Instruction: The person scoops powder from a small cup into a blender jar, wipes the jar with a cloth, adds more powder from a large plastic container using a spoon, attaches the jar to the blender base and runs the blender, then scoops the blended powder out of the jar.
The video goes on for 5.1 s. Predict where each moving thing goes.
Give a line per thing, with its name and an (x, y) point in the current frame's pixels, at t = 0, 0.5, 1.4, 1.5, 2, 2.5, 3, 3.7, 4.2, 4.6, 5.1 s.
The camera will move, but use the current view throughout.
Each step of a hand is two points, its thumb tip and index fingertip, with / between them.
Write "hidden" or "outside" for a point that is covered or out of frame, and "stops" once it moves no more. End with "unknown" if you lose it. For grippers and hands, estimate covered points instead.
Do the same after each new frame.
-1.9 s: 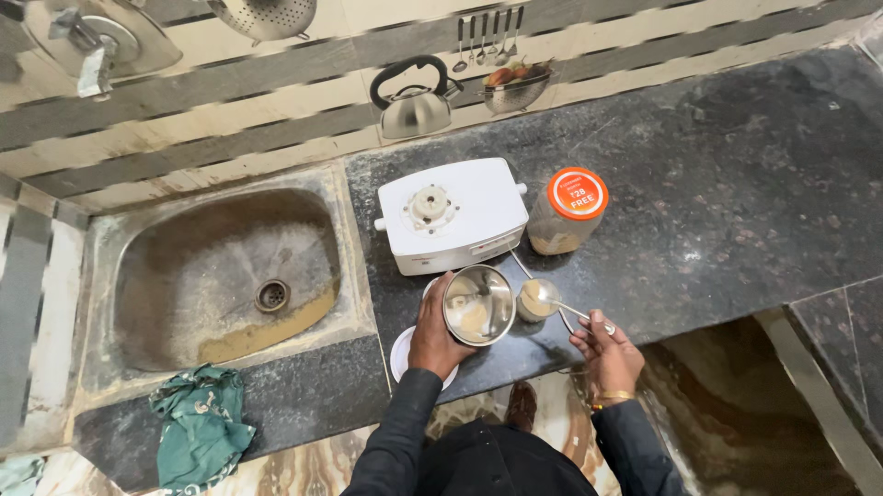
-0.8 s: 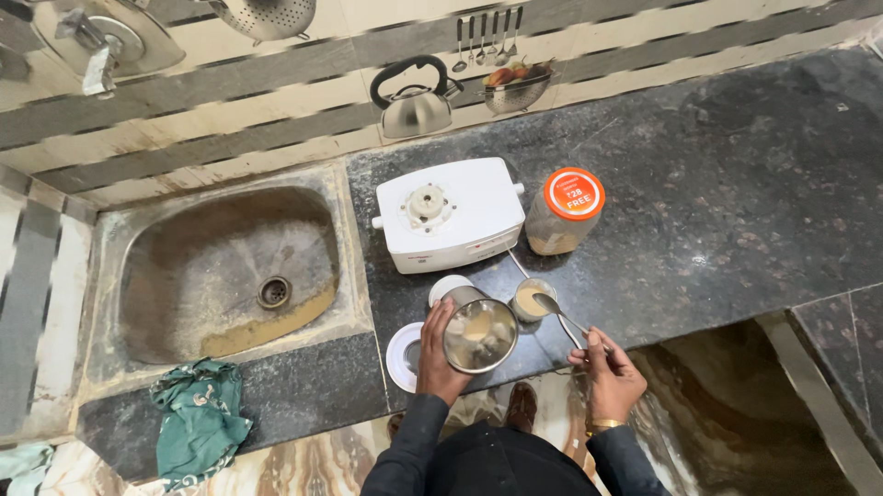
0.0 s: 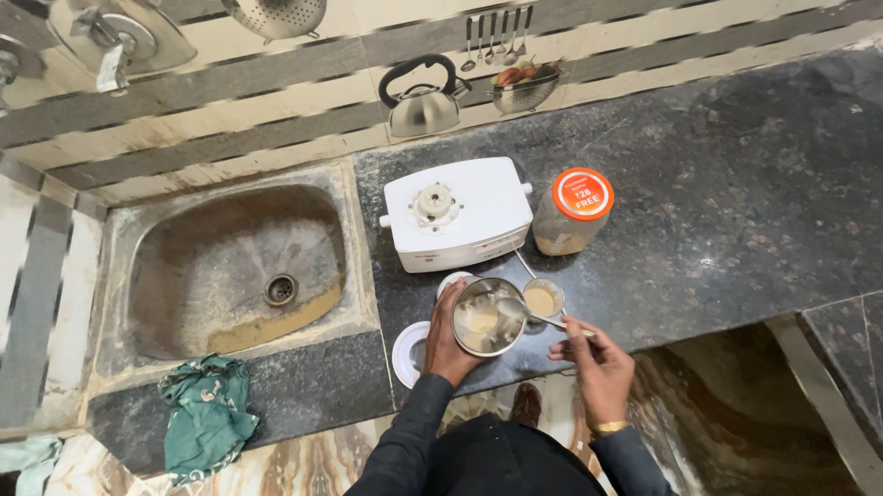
steel blender jar with white base: (486, 314) (481, 318) (497, 319) (500, 318) (495, 322) (471, 306) (472, 305) (469, 307) (463, 313) (481, 330) (482, 324)
metal spoon: (541, 320) (492, 312) (526, 330) (535, 337) (522, 343) (524, 321) (517, 320) (573, 310) (572, 309) (576, 316) (592, 302)
left hand: (498, 345)/(460, 284) (491, 348)/(475, 283) (480, 348)/(516, 300) (482, 347)/(521, 304) (479, 349)/(512, 299) (485, 341)/(443, 277) (480, 342)/(440, 276) (478, 340)/(439, 276) (479, 345)/(433, 285) (491, 356)/(460, 303) (495, 355)/(458, 293)
right hand: (574, 329)/(565, 320) (499, 319)/(491, 308) (534, 325)/(534, 324) (535, 332)/(532, 333) (536, 342)/(528, 341) (554, 328)/(546, 326) (546, 326)/(539, 324) (601, 318)/(595, 318) (594, 328)/(594, 320) (602, 335)/(601, 326) (617, 329)/(611, 321)

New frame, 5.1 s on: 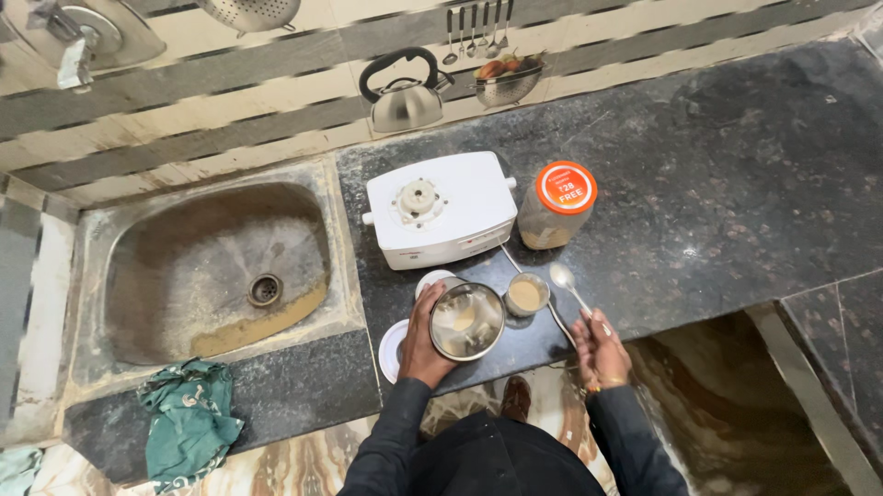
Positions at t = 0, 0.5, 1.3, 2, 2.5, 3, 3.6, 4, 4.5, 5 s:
steel blender jar with white base: (464, 318) (466, 314) (508, 298) (510, 250) (518, 252) (528, 260) (532, 268) (531, 267) (527, 260) (465, 290)
metal spoon: (574, 292) (549, 298) (583, 313) (596, 299) (599, 299) (598, 291) (593, 283) (581, 284) (598, 283) (552, 309)
left hand: (477, 349)/(439, 287) (477, 345)/(443, 281) (515, 332)/(483, 264) (510, 280)/(553, 256) (531, 289)/(565, 270) (538, 308)/(584, 299) (550, 319)/(585, 304) (546, 317)/(586, 305) (545, 316)/(581, 300) (493, 330)/(455, 277)
right hand: (599, 318)/(593, 310) (566, 318)/(563, 312) (595, 348)/(588, 325) (611, 337)/(600, 314) (612, 335)/(602, 313) (610, 329)/(601, 306) (610, 311)/(602, 293) (599, 310)/(592, 293) (611, 313)/(607, 295) (564, 343)/(562, 320)

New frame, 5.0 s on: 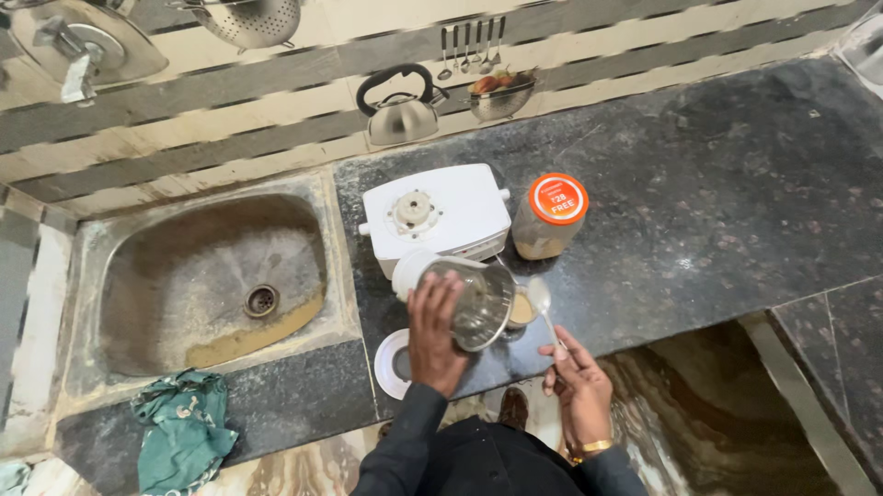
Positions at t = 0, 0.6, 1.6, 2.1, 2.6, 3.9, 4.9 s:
steel blender jar with white base: (462, 298) (441, 294) (437, 285) (437, 286) (423, 302) (56, 449) (277, 378)
metal spoon: (548, 318) (489, 322) (492, 336) (483, 324) stops
green patterned cloth: (185, 430) (185, 430) (185, 430) (185, 430) (185, 430) (223, 421) (302, 354)
left hand: (490, 337)/(453, 285) (459, 329)/(410, 274) (447, 330)/(393, 275) (246, 392)/(179, 390) (331, 398)/(276, 350) (104, 466)/(15, 456) (280, 406)/(247, 340)
right hand: (560, 352)/(558, 329) (497, 336)/(498, 331) (511, 375)/(505, 371) (474, 361)/(485, 334) (445, 344)/(431, 337) (224, 403)/(241, 371) (288, 383)/(285, 369)

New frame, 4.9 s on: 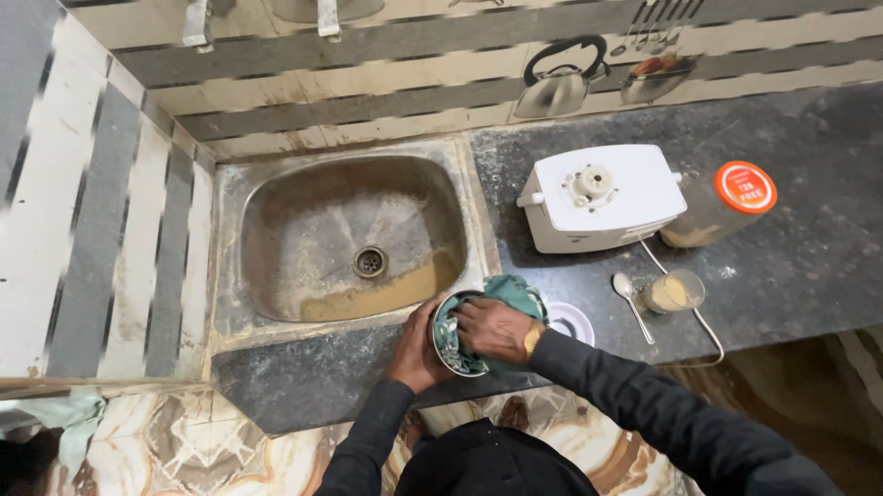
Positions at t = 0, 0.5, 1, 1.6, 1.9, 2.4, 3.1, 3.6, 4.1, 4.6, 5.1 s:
steel blender jar with white base: (466, 335) (465, 330) (470, 345) (470, 343) (468, 349) (470, 346) (347, 378) (280, 418) (440, 346) (625, 302) (633, 274)
green patterned cloth: (494, 314) (485, 315) (497, 337) (500, 330) (503, 339) (500, 371) (452, 352) (370, 377) (363, 367) stops
left hand: (465, 362)/(440, 295) (463, 357)/(442, 295) (458, 361)/(450, 308) (482, 376)/(430, 311) (479, 364)/(448, 310) (465, 359)/(445, 320) (379, 397)/(300, 372) (321, 432)/(224, 428) (446, 360)/(395, 312) (630, 325)/(594, 266) (645, 312)/(603, 253)
right hand: (474, 341)/(469, 327) (456, 338)/(451, 323) (453, 352)/(448, 345) (454, 350)/(455, 344) (454, 356)/(450, 343) (449, 355)/(450, 347) (447, 336)/(435, 311) (361, 372)/(380, 332) (554, 358)/(557, 347) (599, 348)/(615, 314) (643, 372)/(643, 362)

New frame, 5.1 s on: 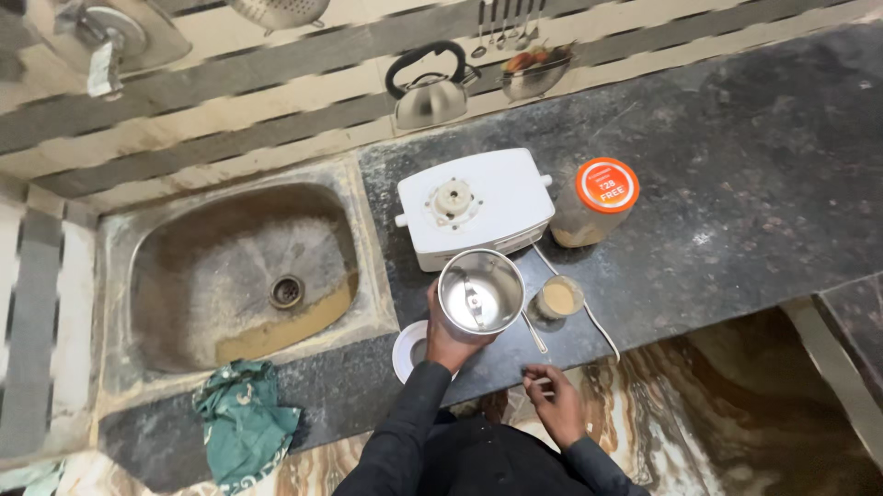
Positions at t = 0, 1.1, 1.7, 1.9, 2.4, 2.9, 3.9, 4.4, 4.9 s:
steel blender jar with white base: (480, 292) (457, 313) (211, 242) (173, 236) (178, 248) (432, 299) (441, 284) stops
large clear plastic container: (589, 211) (589, 211) (589, 211) (589, 211) (589, 211) (589, 211) (576, 184) (401, 298) (364, 284)
orange screw lid: (607, 185) (607, 185) (607, 185) (607, 185) (607, 185) (607, 185) (608, 198) (444, 348) (401, 315)
left hand: (500, 328)/(448, 275) (477, 340)/(433, 281) (239, 279)/(276, 254) (206, 268)/(250, 238) (208, 270)/(234, 226) (454, 339)/(401, 278) (423, 357)/(385, 337) (331, 281)/(366, 255) (304, 276)/(334, 255)
right hand: (527, 381)/(529, 369) (513, 328)/(513, 316) (257, 200)/(254, 183) (222, 167)/(227, 162) (259, 204)/(259, 184) (557, 245)/(564, 236) (573, 229)/(635, 151) (436, 387)/(438, 311) (389, 357)/(409, 267)

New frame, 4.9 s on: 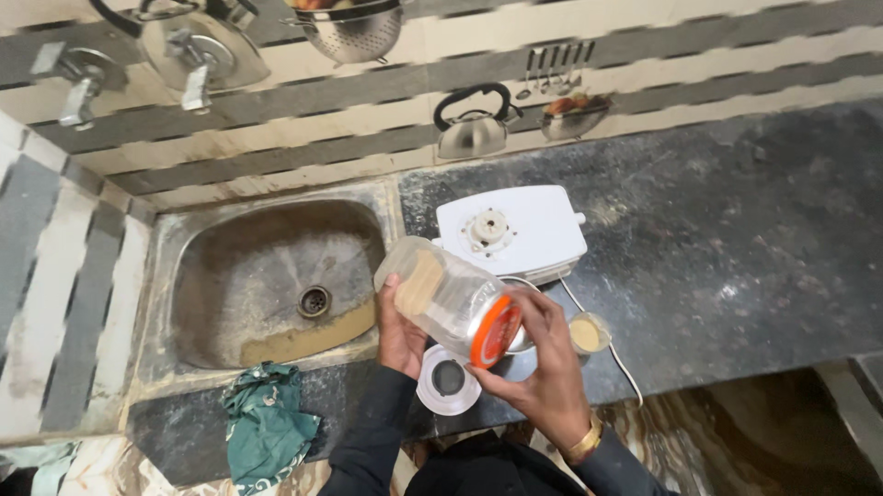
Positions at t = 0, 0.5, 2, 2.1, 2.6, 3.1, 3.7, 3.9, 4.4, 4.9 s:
metal spoon: (568, 361) (568, 361) (551, 360) (548, 363) (601, 367) (501, 345) (494, 320) (496, 320) (484, 317) (494, 314)
large clear plastic container: (441, 296) (430, 303) (419, 324) (423, 321) (425, 307) (446, 305) (460, 309) (463, 309) (459, 306) (438, 297)
orange screw lid: (495, 331) (573, 300) (586, 287) stops
left hand: (389, 280)/(413, 264) (374, 282)/(403, 272) (364, 303)/(402, 285) (365, 299)/(406, 282) (366, 297)/(401, 280) (384, 288)/(414, 273) (410, 289)/(408, 276) (419, 287)/(402, 280) (415, 284)/(398, 284) (376, 287)/(406, 277)
right hand: (472, 370)/(508, 286) (562, 335)/(578, 281) (553, 380)/(563, 378) (552, 385)/(563, 375) (629, 411)/(631, 406) (530, 368)/(528, 348) (502, 326)/(505, 315) (505, 326)/(500, 317) (510, 327)/(504, 321) (537, 328)/(532, 322)

